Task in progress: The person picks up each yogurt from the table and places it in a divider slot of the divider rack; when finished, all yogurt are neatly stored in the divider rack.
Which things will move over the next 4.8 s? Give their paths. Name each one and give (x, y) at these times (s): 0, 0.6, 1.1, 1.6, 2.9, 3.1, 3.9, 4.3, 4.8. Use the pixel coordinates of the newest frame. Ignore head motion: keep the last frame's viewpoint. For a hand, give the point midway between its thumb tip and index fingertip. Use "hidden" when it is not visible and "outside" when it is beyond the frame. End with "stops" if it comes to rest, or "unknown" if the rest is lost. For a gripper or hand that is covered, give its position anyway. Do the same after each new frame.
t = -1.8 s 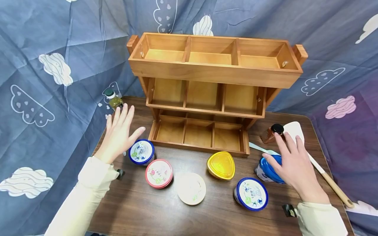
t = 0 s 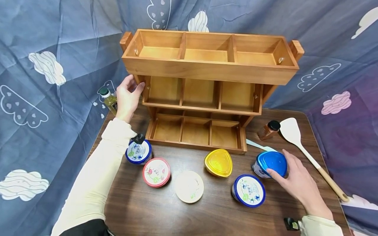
yogurt cup with triangular blue lid: (270, 165) (270, 165) (269, 165) (270, 164) (250, 134) (243, 134) (230, 134) stops
right hand: (282, 159) (279, 161) (278, 160) (279, 160) (257, 132) (250, 131) (238, 129) stops

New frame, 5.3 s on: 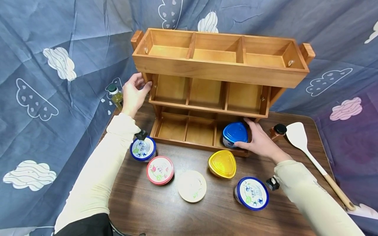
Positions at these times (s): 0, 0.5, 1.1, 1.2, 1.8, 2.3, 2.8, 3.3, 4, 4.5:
yogurt cup with triangular yellow lid: (222, 164) (222, 164) (222, 164) (222, 164) (222, 164) (222, 163) (222, 163) (223, 160) (223, 151) (217, 141)
right hand: (246, 130) (247, 137) (238, 157) (237, 158) (231, 162) (230, 162) (229, 162) (231, 158) (231, 150) (225, 140)

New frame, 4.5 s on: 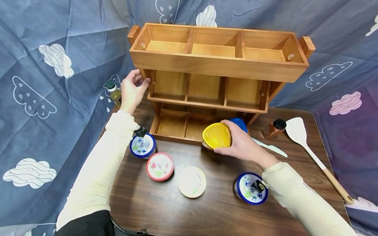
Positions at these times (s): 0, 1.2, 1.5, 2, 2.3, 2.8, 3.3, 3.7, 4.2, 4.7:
yogurt cup with triangular yellow lid: (216, 137) (199, 125) stops
right hand: (224, 136) (207, 124) (207, 124) (206, 123) (205, 123) (208, 120) (216, 124) (231, 128) (259, 148) (270, 172)

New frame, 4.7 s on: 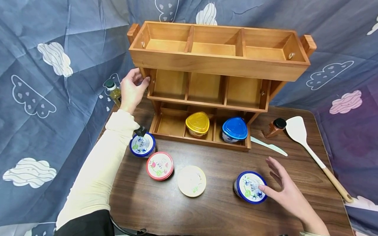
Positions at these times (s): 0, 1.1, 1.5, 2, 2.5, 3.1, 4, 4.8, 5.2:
round yogurt cup with blue-rimmed lid: (250, 187) (250, 187) (250, 187) (252, 183) (248, 167) (231, 149) (193, 129) (167, 121) (164, 119)
right hand: (270, 171) (261, 187) (260, 186) (261, 182) (258, 167) (241, 149) (202, 129) (174, 120) (171, 118)

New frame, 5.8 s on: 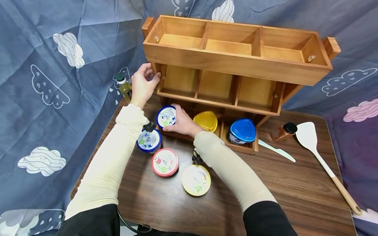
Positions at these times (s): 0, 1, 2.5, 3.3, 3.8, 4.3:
round yogurt cup with blue-rimmed lid: (168, 118) (170, 118) (174, 119) (176, 121) stops
right hand: (174, 116) (176, 116) (173, 113) (185, 123) (205, 135) (218, 152)

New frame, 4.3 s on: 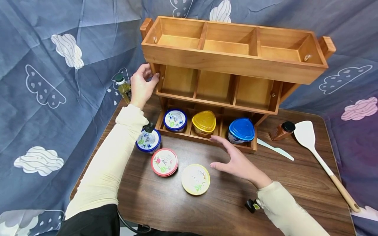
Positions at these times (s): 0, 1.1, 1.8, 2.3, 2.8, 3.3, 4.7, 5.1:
round yogurt cup with yellow-rimmed lid: (196, 179) (196, 179) (195, 179) (195, 179) (195, 179) (196, 177) (221, 147) (249, 124)
right hand: (217, 150) (208, 176) (204, 179) (203, 179) (203, 179) (204, 176) (231, 148) (260, 128)

